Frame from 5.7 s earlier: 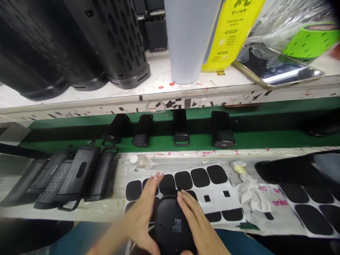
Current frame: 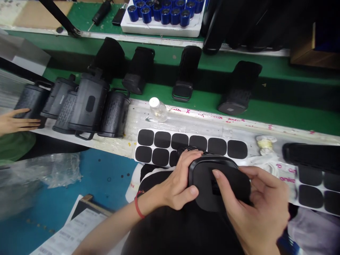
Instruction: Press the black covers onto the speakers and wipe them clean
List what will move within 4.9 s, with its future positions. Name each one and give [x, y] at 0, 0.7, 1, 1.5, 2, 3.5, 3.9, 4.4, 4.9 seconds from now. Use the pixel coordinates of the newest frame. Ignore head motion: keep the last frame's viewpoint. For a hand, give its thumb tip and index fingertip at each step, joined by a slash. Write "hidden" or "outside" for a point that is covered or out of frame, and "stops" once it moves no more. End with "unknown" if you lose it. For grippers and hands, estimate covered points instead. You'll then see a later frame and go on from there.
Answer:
black cover pad with square cutout: [220, 186] [219, 185] [220, 187] [223, 192] [227, 194] [223, 192] [222, 190] stops
left hand: [201, 197]/[203, 155] [209, 231]/[198, 153] [212, 241]/[201, 158] [209, 250]/[203, 159] [211, 250]/[203, 159] [206, 197]/[208, 162] [203, 186]/[209, 158] [199, 178]/[210, 158] [200, 177]/[210, 158]

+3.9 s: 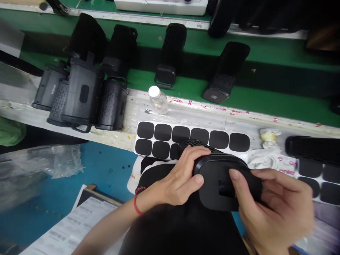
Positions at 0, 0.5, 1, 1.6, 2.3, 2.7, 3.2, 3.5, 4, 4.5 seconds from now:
black cover pad with square cutout: [227, 186] [228, 186] [228, 186] [227, 185] [217, 175] [218, 180] [219, 183] [218, 183] [217, 183] [215, 181]
left hand: [207, 182]/[213, 153] [203, 174]/[214, 153] [204, 173]/[216, 153] [213, 196]/[215, 150] [205, 180]/[204, 142] [219, 175]/[217, 148] [216, 157]/[220, 152] [226, 170]/[220, 154] [221, 155]/[229, 153] [222, 159]/[227, 151]
right hand: [231, 169]/[247, 173] [232, 169]/[253, 172] [231, 168]/[248, 175] [224, 186]/[240, 163] [218, 186]/[281, 150] [230, 171]/[223, 153] [219, 165]/[223, 156] [229, 160]/[220, 159] [237, 166]/[221, 157] [217, 197]/[227, 156]

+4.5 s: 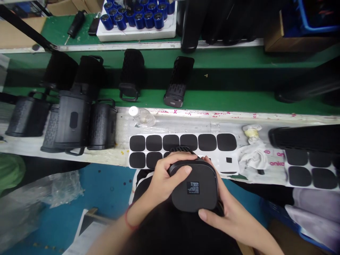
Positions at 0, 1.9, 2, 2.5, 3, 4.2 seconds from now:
black speaker with handle: [193, 181] [195, 175] [193, 168] [203, 169] [200, 175] [196, 169]
black cover pad with square cutout: [193, 187] [198, 224] [187, 217] hidden hidden hidden
left hand: [193, 166]/[198, 157] [167, 149]/[167, 130] [178, 140]/[183, 132] [191, 147]/[179, 128] [190, 149]/[189, 125] [202, 179]/[177, 129]
right hand: [199, 202]/[207, 160] [228, 179]/[210, 140] [222, 180]/[216, 141] [194, 227]/[212, 164] outside/[217, 182] [205, 207]/[212, 158]

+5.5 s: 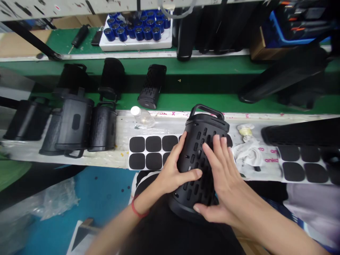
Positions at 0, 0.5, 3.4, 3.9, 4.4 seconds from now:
black speaker with handle: [201, 164] [201, 164] [242, 155] [231, 162] [214, 162]
left hand: [205, 175]/[185, 132] [206, 174]/[186, 132] [233, 143]/[253, 119] [221, 139]/[240, 120] [210, 134]/[229, 118]
right hand: [203, 195]/[210, 147] [202, 193]/[199, 146] unknown

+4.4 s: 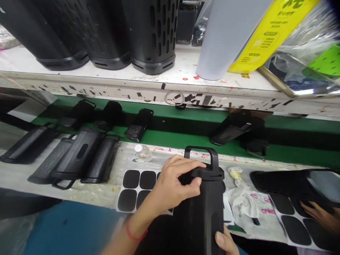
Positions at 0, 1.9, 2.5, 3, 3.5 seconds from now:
black speaker with handle: [202, 205] [167, 177] stops
clear plastic bottle with white cap: [143, 153] [153, 154] [167, 170] [149, 152] [142, 153]
white wiping cloth: [244, 203] [195, 191] [198, 190] [202, 188] [223, 191]
left hand: [195, 178]/[207, 168] [156, 156]/[149, 145] [159, 174]/[175, 163] [156, 157]/[148, 144] [148, 162]/[144, 160]
right hand: [213, 231]/[203, 205] [213, 181]/[205, 182] [202, 179]/[195, 179] [213, 181]/[207, 178] [237, 186]/[229, 182]

